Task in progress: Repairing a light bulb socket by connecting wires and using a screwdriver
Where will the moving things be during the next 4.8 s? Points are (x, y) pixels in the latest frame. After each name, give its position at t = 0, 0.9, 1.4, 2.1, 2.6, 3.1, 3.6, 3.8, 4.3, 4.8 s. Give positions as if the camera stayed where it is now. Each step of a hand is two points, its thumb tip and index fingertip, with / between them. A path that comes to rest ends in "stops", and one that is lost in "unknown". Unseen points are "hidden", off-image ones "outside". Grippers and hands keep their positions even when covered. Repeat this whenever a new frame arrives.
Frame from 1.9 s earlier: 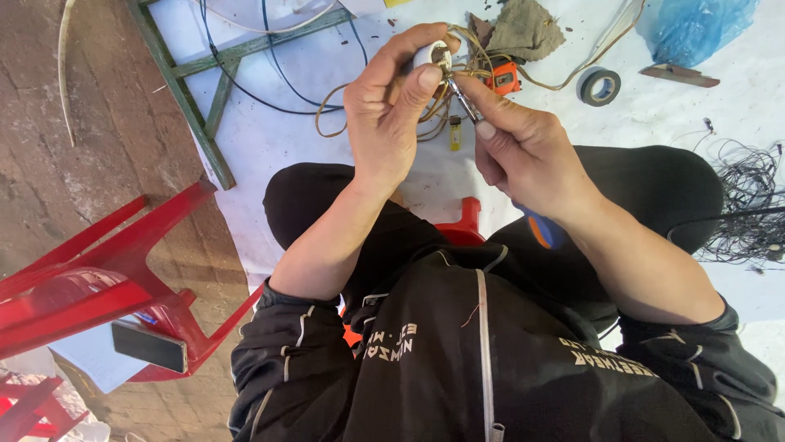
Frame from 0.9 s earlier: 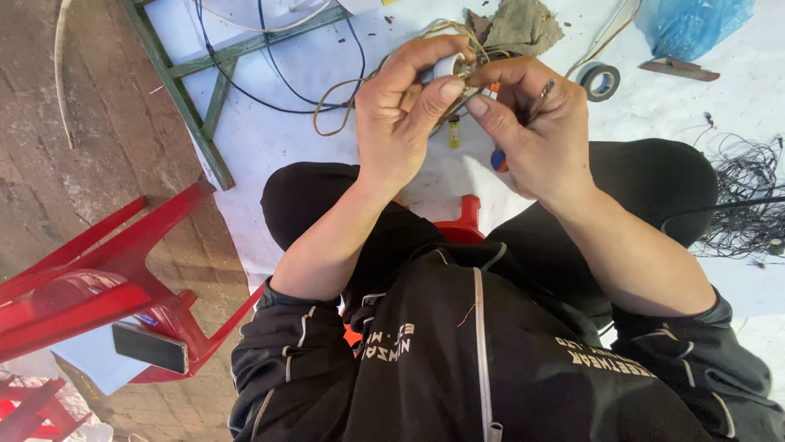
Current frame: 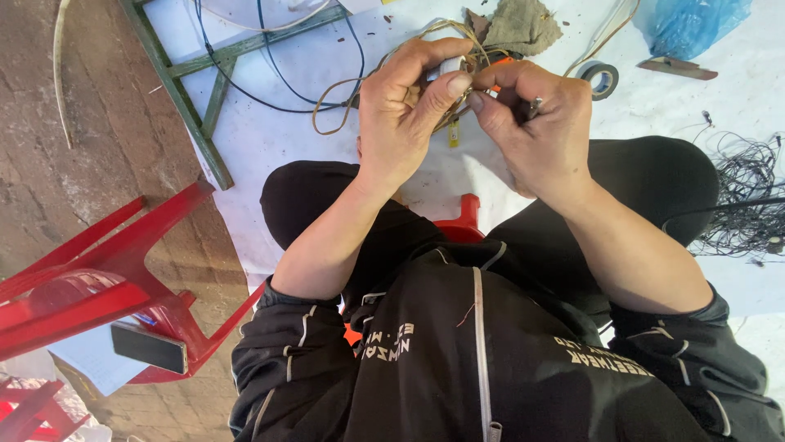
white light bulb socket: (451, 69) (450, 67) (441, 46) (451, 62) (450, 61) (455, 71) (455, 78) (468, 78) (446, 57) (445, 66)
screwdriver with blue and orange handle: (531, 113) (543, 112) (551, 105) (562, 96) (553, 114) (544, 114) (546, 114) (548, 103) (553, 74) (512, 129)
left hand: (469, 81)/(467, 50) (469, 78)/(461, 49) (453, 54)/(448, 30) (468, 79)/(464, 44) (456, 81)/(456, 36) (464, 96)/(465, 55) (479, 101)/(475, 58) (484, 102)/(482, 57) (450, 73)/(450, 28) (446, 79)/(449, 35)
right hand: (472, 100)/(478, 89) (477, 98)/(485, 61) (455, 127)/(456, 124) (511, 75)/(508, 76) (487, 97)/(499, 88) (469, 111)/(489, 90) (476, 98)/(483, 99) (494, 89)/(499, 90) (525, 87)/(536, 12) (493, 109)/(480, 73)

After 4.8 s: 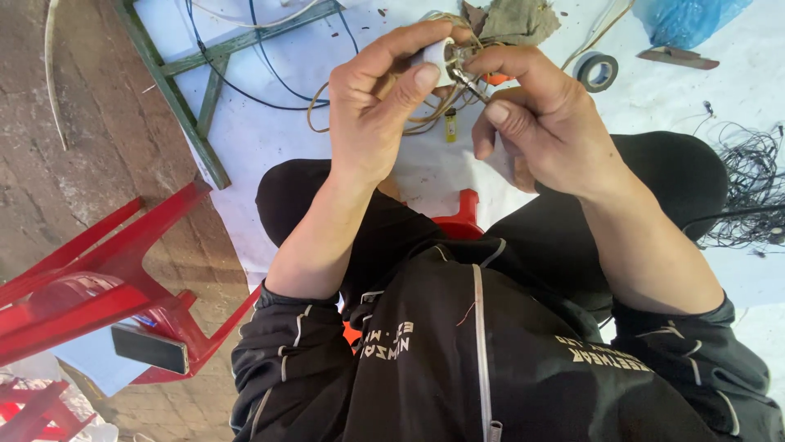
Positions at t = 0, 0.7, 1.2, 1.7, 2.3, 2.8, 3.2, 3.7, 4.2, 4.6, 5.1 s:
white light bulb socket: (440, 61) (427, 56) (432, 55) (432, 55) (418, 40) (428, 45) (430, 39) stops
screwdriver with blue and orange handle: (509, 125) (543, 90) (515, 140) (511, 109) (561, 100) (511, 113) (505, 135) (499, 136) stops
left hand: (441, 75)/(444, 30) (413, 64)/(428, 28) (437, 68)/(438, 24) (443, 69)/(439, 25) (398, 51)/(412, 11) (402, 51)/(421, 15) (431, 70)/(426, 10) (430, 67)/(424, 13) (415, 57)/(421, 14) (436, 62)/(424, 11) (426, 58)/(422, 9)
right hand: (490, 105)/(476, 69) (533, 70)/(505, 5) (489, 108)/(468, 58) (501, 105)/(466, 63) (550, 36)/outside (500, 89)/(491, 48) (479, 98)/(465, 49) (474, 99)/(454, 46) (468, 104)/(445, 49) stops

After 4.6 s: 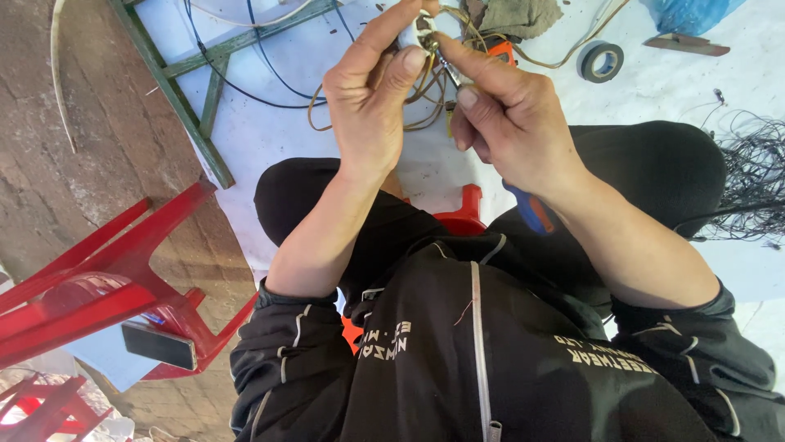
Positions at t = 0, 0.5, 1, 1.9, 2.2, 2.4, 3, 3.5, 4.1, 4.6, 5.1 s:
white light bulb socket: (418, 32) (416, 29) (418, 29) (415, 35) (416, 36) (417, 36) (422, 42) (424, 47) (451, 48) (445, 51) (456, 60)
screwdriver with blue and orange handle: (489, 136) (493, 133) (494, 137) (493, 146) (494, 146) (494, 146) (495, 157) (524, 110) (524, 106) (523, 107) (529, 102)
beige electrical cord: (426, 91) (426, 91) (426, 91) (426, 91) (426, 91) (426, 91) (426, 91) (437, 87) (446, 91) (450, 86) (456, 92)
left hand: (427, 58)/(413, 6) (416, 54)/(410, 4) (427, 58)/(413, 12) (423, 66)/(411, 14) (428, 68)/(418, 19) (427, 66)/(419, 21) (434, 67)/(424, 27) (420, 75)/(417, 24) (475, 127)/outside (461, 107)/outside (460, 108)/(421, 2)
right hand: (464, 99)/(439, 46) (465, 97)/(441, 46) (465, 101)/(442, 47) (466, 104)/(442, 49) (466, 103)/(443, 48) (464, 104)/(443, 48) (466, 104)/(444, 52) (468, 92)/(473, 46) (485, 74)/(494, 67) (461, 92)/(470, 39) (469, 83)/(488, 43)

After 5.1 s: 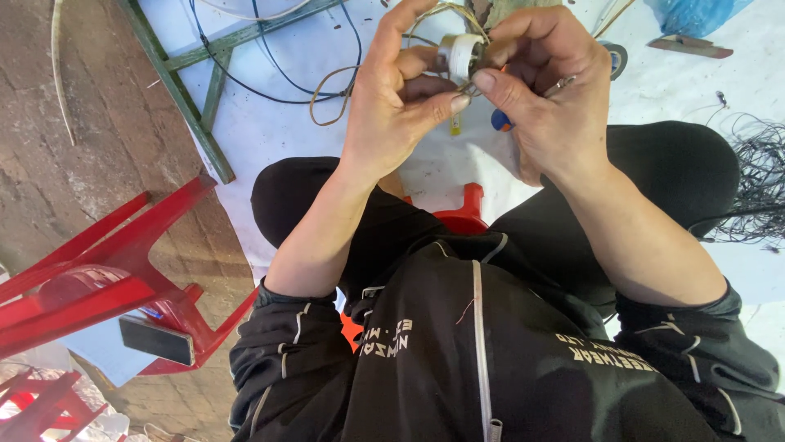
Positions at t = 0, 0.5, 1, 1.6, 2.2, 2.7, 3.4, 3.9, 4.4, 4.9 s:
white light bulb socket: (461, 58) (448, 33) (447, 36) (429, 24) (460, 50) (440, 36) (446, 33) (416, 21) (408, 44) (412, 152)
screwdriver with blue and orange handle: (535, 101) (552, 95) (514, 115) (526, 128) (530, 114) (559, 101) (579, 91) (645, 67) (771, 54) (721, 33)
beige electrical cord: (461, 90) (443, 72) (446, 72) (433, 66) (444, 80) (437, 71) (440, 75) (425, 77) (448, 68) (480, 123)
left hand: (465, 107)/outside (447, 81)/(412, 1) (449, 86)/outside (435, 72)/outside (454, 97)/outside (440, 87)/outside (448, 82)/(413, 0) (421, 73)/(406, 2) (419, 87)/(409, 20) (423, 184)/(415, 132)
right hand: (474, 81)/(494, 41) (478, 75)/(488, 32) (473, 65)/(476, 68) (466, 81)/(489, 50) (473, 107)/(487, 112) (503, 90)/(508, 52) (534, 62)/(530, 70) outside outside outside

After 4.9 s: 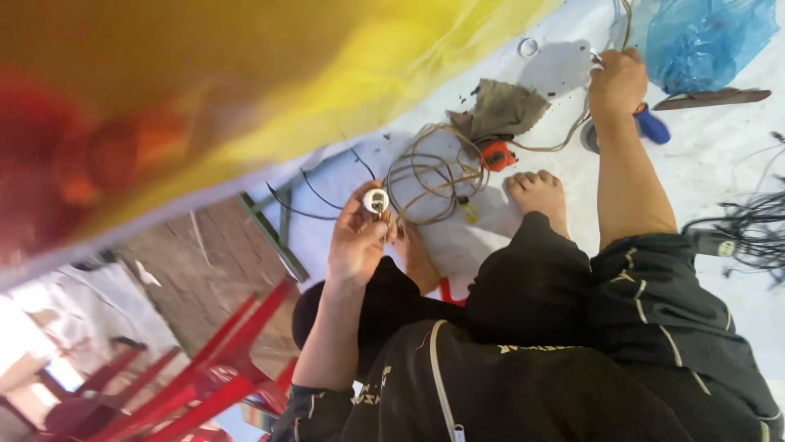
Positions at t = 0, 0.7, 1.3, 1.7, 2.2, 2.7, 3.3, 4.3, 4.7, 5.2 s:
white light bulb socket: (375, 201) (384, 213) (395, 197) (415, 192) (443, 186) (425, 189) (412, 179) (437, 191) (433, 188) (438, 195)
screwdriver with blue and orange handle: (629, 98) (628, 72) (549, 114) (500, 191) (523, 190) (515, 194) (500, 195) (510, 195) stops
beige electrical cord: (432, 176) (437, 185) (431, 207) (419, 233) (339, 213) (335, 214) (330, 211) (348, 191) stops
left hand: (385, 228)/(377, 184) (389, 231)/(385, 196) (394, 216)/(395, 177) (410, 216)/(410, 168) (440, 216)/(437, 163) (424, 209)/(429, 158) (438, 215)/(410, 151) (441, 223)/(438, 161) stops
right hand: (600, 73)/(598, 62) (591, 43)/(589, 47) (507, 129)/(501, 114) (445, 189)/(442, 178) (465, 189)/(477, 169) (462, 189)/(472, 176) (450, 193)/(460, 172) (455, 204)/(475, 187) (456, 205)/(473, 191) (462, 206)/(478, 189)

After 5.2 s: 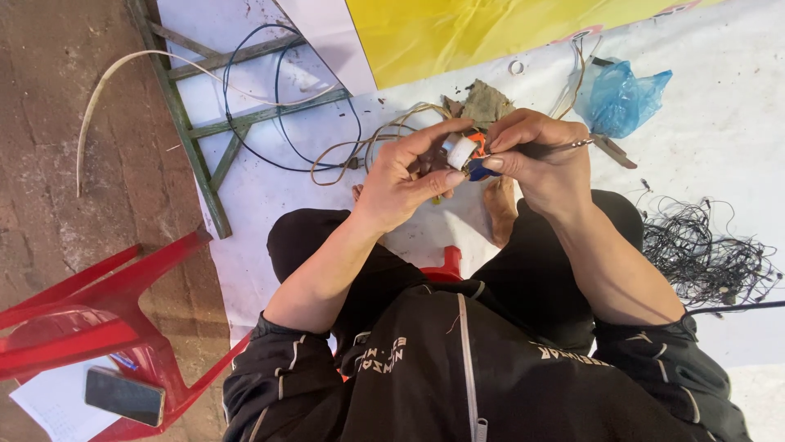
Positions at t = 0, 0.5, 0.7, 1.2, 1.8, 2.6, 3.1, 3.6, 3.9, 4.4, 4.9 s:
right hand: (480, 165)/(494, 152) (476, 169)/(489, 156) (479, 169)/(491, 154) (477, 174)/(490, 158) (475, 175)/(488, 163) (472, 166)/(483, 156) (479, 161)/(484, 155) (480, 159)/(489, 153) (480, 154)/(487, 149) (483, 150)/(488, 146) (483, 149)/(491, 145)

